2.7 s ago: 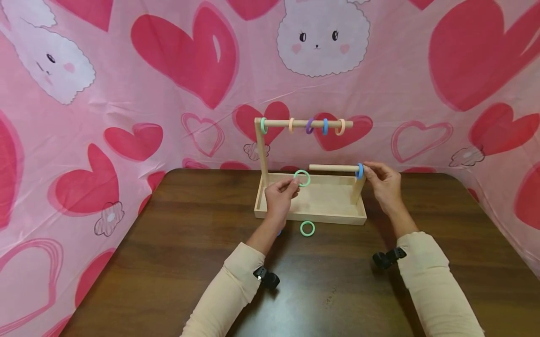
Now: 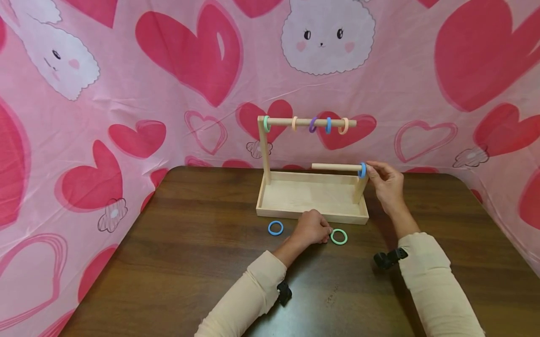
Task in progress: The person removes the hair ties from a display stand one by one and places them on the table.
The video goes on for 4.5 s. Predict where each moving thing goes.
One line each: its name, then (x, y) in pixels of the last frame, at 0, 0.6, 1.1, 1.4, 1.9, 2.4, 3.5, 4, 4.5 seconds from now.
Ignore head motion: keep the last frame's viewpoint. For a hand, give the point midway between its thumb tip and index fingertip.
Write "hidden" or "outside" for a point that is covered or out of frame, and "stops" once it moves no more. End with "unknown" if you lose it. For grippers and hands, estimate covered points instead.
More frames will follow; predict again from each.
left hand: (333, 234) (336, 224) (347, 210) (348, 201) (353, 191) (360, 182) (369, 175) (368, 175) (362, 174)

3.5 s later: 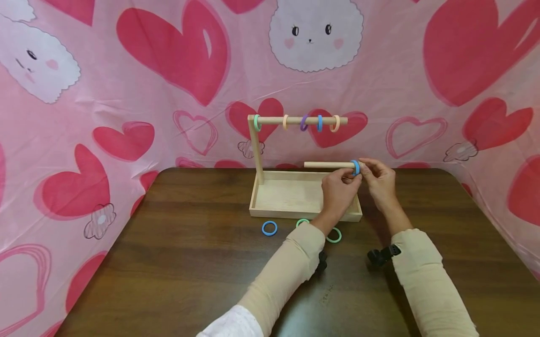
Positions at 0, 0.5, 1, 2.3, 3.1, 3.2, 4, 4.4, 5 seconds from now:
blue hair tie: (356, 168) (354, 166) (349, 167) (335, 167) (327, 166) (326, 166) (326, 165) (324, 166) (312, 165)
left hand: (361, 173) (360, 172) (354, 171) (336, 173) (325, 170) (325, 169) (327, 168) (323, 169) (317, 170)

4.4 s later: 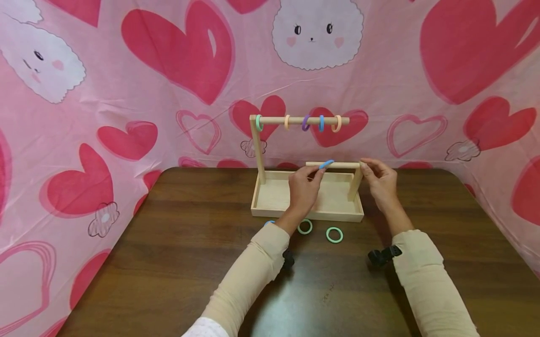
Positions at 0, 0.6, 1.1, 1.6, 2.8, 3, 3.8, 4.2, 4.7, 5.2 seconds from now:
blue hair tie: (326, 165) (313, 164) (306, 164) (298, 166) (290, 191) (288, 196) (288, 222) stops
left hand: (324, 168) (318, 169) (310, 170) (300, 171) (289, 197) (287, 202) (287, 229) (287, 231) (283, 227) (285, 216)

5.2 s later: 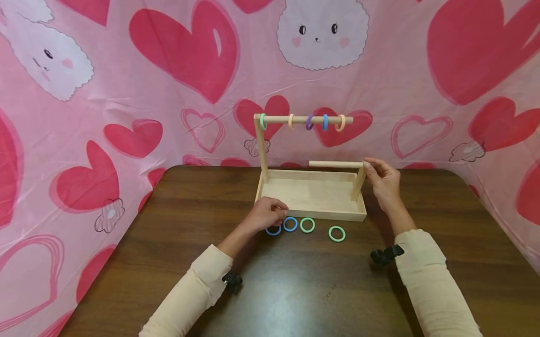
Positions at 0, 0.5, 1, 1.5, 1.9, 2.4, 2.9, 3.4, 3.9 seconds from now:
left hand: (288, 214) (285, 192) (265, 151) (252, 117) (257, 112) stops
right hand: (367, 161) (367, 161) (367, 161) (366, 161) (367, 161) (367, 161) (367, 161) (364, 154) (352, 133)

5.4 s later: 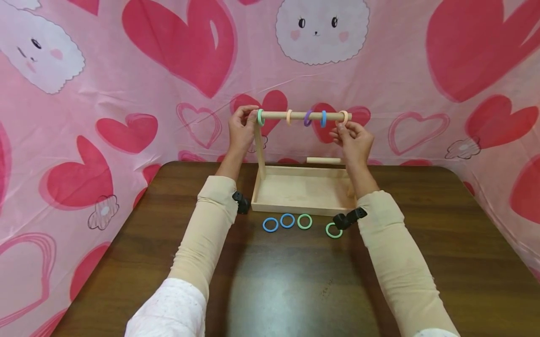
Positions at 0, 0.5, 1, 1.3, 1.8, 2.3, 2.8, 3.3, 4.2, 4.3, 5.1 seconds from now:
peach hair tie: (343, 118) (345, 117) (352, 117) (356, 117) (361, 118) (363, 127) (363, 137) (363, 149) (363, 169) (363, 171) (362, 185)
right hand: (341, 121) (343, 119) (352, 118) (355, 118) (361, 120) (366, 129) (367, 139) (368, 153) (369, 173) (368, 176) (368, 190)

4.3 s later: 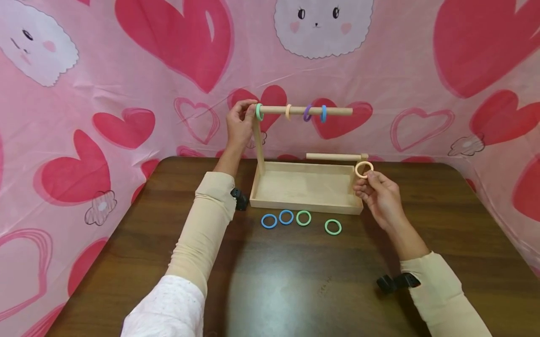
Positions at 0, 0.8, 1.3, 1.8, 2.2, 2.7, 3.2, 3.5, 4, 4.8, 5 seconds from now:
peach hair tie: (364, 169) (362, 184) (360, 195) (356, 207) (354, 213) (354, 222) (352, 225) stops
right hand: (369, 174) (369, 189) (366, 201) (363, 212) (361, 217) (360, 225) (358, 229) (357, 230) (359, 230) (365, 217) (363, 206)

